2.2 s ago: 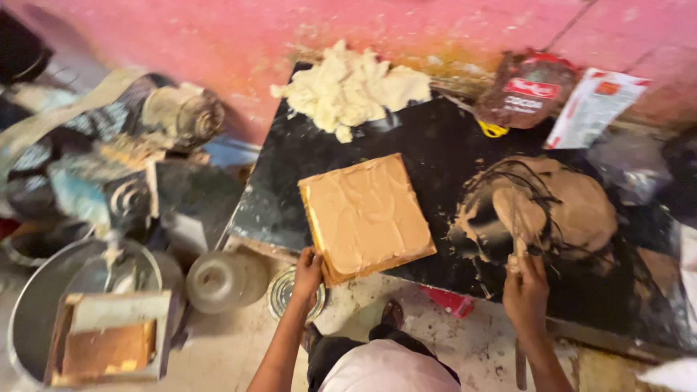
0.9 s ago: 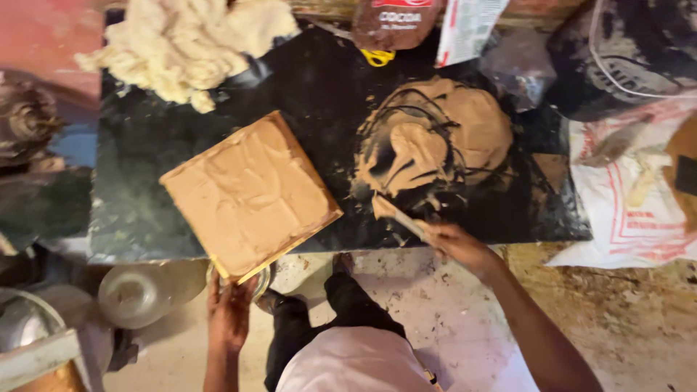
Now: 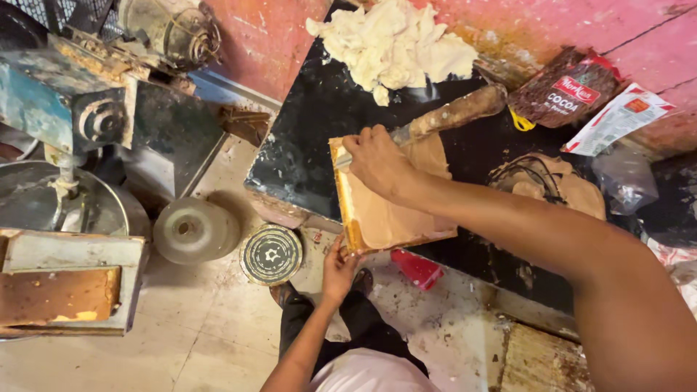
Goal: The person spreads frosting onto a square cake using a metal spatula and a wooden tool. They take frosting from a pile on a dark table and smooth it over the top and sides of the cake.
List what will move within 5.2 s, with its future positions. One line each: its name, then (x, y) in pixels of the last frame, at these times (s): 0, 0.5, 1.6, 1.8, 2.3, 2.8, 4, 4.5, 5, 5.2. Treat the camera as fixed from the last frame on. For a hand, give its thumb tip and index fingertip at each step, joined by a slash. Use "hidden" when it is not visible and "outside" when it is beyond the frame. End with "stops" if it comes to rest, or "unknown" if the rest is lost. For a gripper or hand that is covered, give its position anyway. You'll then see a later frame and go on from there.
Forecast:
square frosted cake on gold board: (394, 193) (395, 195) (396, 189) (394, 189) (394, 194) (393, 195) (387, 178) (387, 185) (389, 176) (393, 182)
long metal spatula with wooden handle: (418, 128) (422, 124) (415, 101) (433, 141) (514, 263) (565, 302) (429, 172) (409, 105) (466, 247) (541, 290)
left hand: (359, 253)/(348, 231) (359, 253)/(350, 233) (359, 253)/(351, 231) (360, 250)/(351, 231) (355, 261)/(346, 242) (362, 263)/(352, 247) (346, 245)/(340, 228) (347, 244)/(343, 228) (342, 248)/(338, 236) (349, 255)/(348, 243)
right hand: (370, 162)/(373, 159) (371, 164)/(377, 164) (363, 138)/(367, 136) (375, 175)/(379, 174) (482, 259)/(480, 251) (559, 280)/(558, 274) (373, 196)/(371, 186) (359, 139)/(364, 140) (419, 252)/(418, 253) (519, 264)/(517, 262)

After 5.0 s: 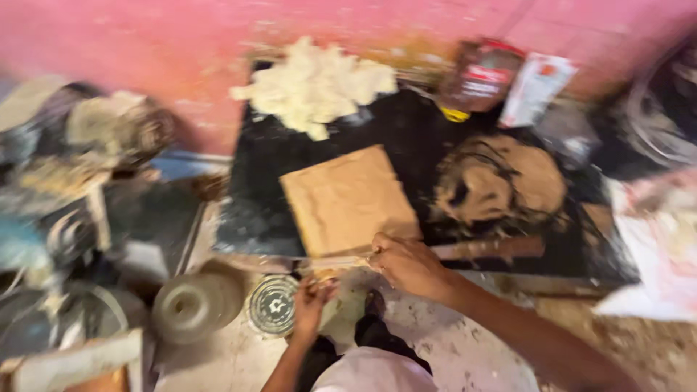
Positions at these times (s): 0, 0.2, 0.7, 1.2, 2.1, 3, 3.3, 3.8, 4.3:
long metal spatula with wooden handle: (425, 254) (511, 272) (568, 263) (434, 210) (347, 151) (447, 266) (531, 263) (515, 260) (406, 193)
right hand: (385, 271)/(385, 273) (484, 254)/(481, 252) (542, 237)/(541, 231) (397, 234)/(383, 232) (302, 194)/(304, 189) (399, 266)/(395, 266) (513, 244)/(511, 240) (497, 258)/(490, 259) (359, 234)/(352, 233)

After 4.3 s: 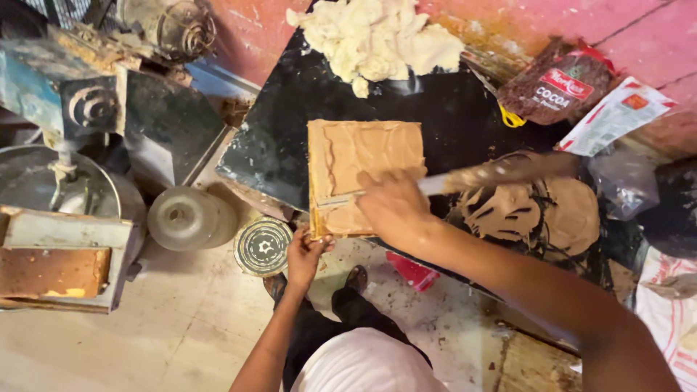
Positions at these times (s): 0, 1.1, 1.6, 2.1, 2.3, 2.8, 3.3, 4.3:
square frosted cake on gold board: (367, 177) (374, 177) (369, 176) (369, 175) (362, 172) (369, 165) stops
long metal spatula with wooden handle: (441, 184) (397, 146) (463, 250) (551, 274) (536, 282) (443, 192) (396, 191) (421, 213)
left hand: (325, 239)/(315, 224) (329, 239)/(328, 225) (322, 243)/(321, 227) (329, 241)/(325, 228) (319, 237)/(316, 224) (322, 225)/(318, 218) stops
right hand: (377, 210)/(370, 206) (341, 178)/(346, 170) (415, 241)/(408, 235) (540, 244)/(541, 236) (511, 261)/(506, 246) (373, 215)/(369, 214) (338, 226)/(343, 216) (367, 223)/(364, 220)

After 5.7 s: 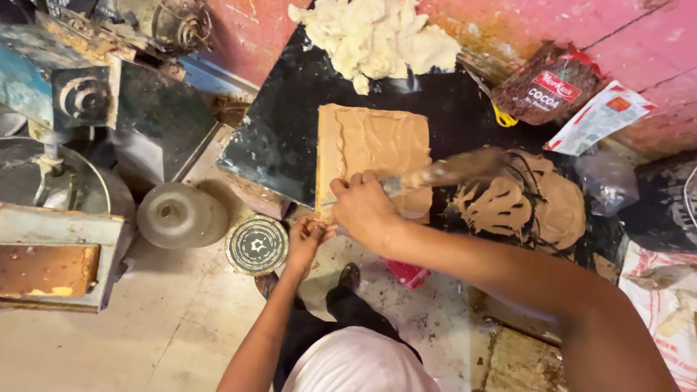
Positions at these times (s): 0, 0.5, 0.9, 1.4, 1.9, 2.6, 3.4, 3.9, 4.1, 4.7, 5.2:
square frosted cake on gold board: (374, 163) (375, 162) (373, 164) (374, 161) (371, 167) (369, 178) (344, 183) (340, 195) (336, 197) (365, 203) (368, 197)
long metal spatula with wooden handle: (405, 181) (396, 161) (394, 118) (405, 102) (385, 172) (542, 233) (488, 371) (496, 344) (532, 350) (521, 320) (488, 287)
left hand: (320, 225)/(320, 219) (324, 226)/(326, 215) (323, 225)/(326, 215) (323, 226)/(325, 214) (317, 237)/(317, 226) (302, 225)/(306, 222) (263, 211)/(267, 212) (303, 236)/(288, 219) (287, 235)/(272, 219) (305, 216)/(302, 198) (295, 215)/(285, 190)
right hand: (354, 213)/(356, 205) (346, 190)/(351, 184) (344, 148)/(352, 148) (349, 130)/(349, 126) (354, 225)/(360, 218) (476, 256)/(471, 252) (477, 349)/(479, 341) (504, 329)/(490, 323) (531, 348)/(545, 328) (519, 314)/(541, 302) (489, 278)/(495, 268)

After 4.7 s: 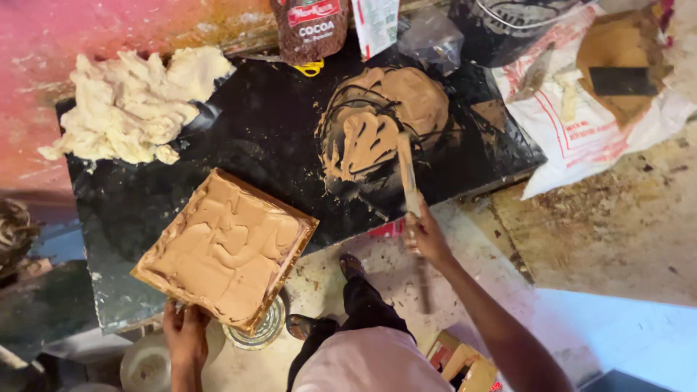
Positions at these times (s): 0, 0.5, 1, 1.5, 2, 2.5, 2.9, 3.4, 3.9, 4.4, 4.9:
square frosted cake on gold board: (225, 250) (226, 244) (217, 244) (225, 237) (225, 243) (223, 232) (207, 227) stops
long metal spatula with wooden handle: (415, 220) (383, 212) (403, 155) (390, 216) (418, 186) (377, 202) (388, 196) (321, 139) (304, 169) (334, 152) (257, 154)
left hand: (192, 305)/(179, 292) (182, 312)/(160, 299) (191, 318)/(200, 308) (194, 303)/(202, 296) (194, 301)/(202, 295) (198, 301)/(202, 293) (170, 305)/(166, 299) (307, 222)/(305, 208) (295, 232)/(287, 219) (325, 217)/(323, 211) (220, 304)/(191, 299)
right hand: (408, 218)/(418, 192) (377, 206)/(376, 193) (392, 147)/(394, 141) (383, 215)/(376, 197) (417, 180)/(410, 156) (376, 205)/(367, 198) (378, 189)/(374, 170) (322, 150)/(314, 143) (414, 35)/(418, 38) (326, 162)/(316, 162) (226, 173)/(220, 170)

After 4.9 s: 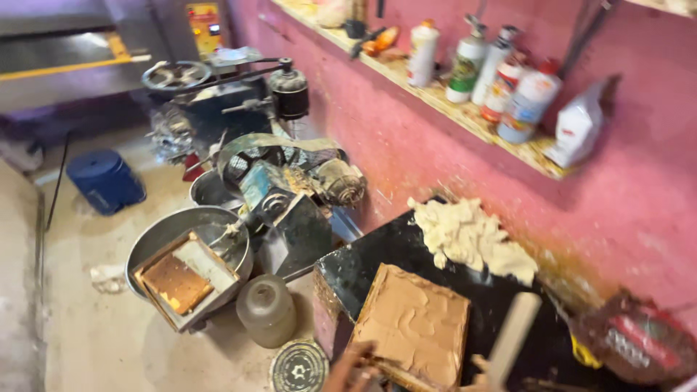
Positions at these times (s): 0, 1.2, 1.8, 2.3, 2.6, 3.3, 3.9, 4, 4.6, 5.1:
long metal spatula with wooden handle: (501, 359) (163, 189) (116, 122) (141, 113) (159, 100) (210, 149) (113, 198) (89, 191) outside outside
left hand: (371, 370)/(371, 343) outside/(22, 203) outside outside/(31, 97) (32, 96)/(57, 103) (139, 88)/(154, 98) (178, 106)/(190, 110) (163, 128)/(176, 130) (70, 156)/(79, 165) (49, 266)/(54, 277)
right hand: (471, 336)/(468, 328) (154, 188)/(157, 182) (109, 123)/(113, 120) (135, 109)/(143, 108) (154, 98)/(159, 103) (203, 149)/(217, 151) (104, 196)/(117, 198) (83, 187)/(94, 190) outside outside

